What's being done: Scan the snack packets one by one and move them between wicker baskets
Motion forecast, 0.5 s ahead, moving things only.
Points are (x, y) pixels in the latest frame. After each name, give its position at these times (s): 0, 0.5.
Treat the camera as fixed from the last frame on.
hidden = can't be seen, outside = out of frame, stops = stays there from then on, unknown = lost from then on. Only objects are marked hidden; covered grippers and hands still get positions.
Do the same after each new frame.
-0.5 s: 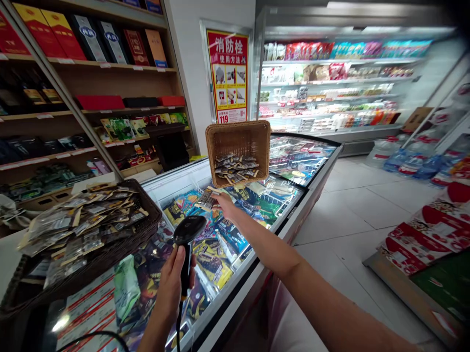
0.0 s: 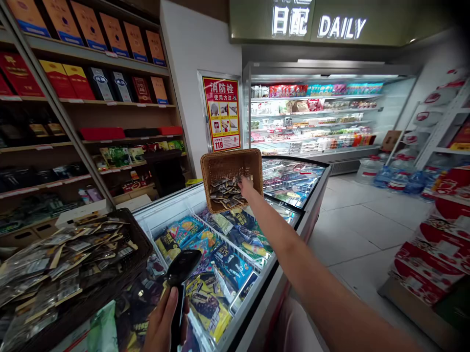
black handheld barcode scanner: (182, 269) (179, 281)

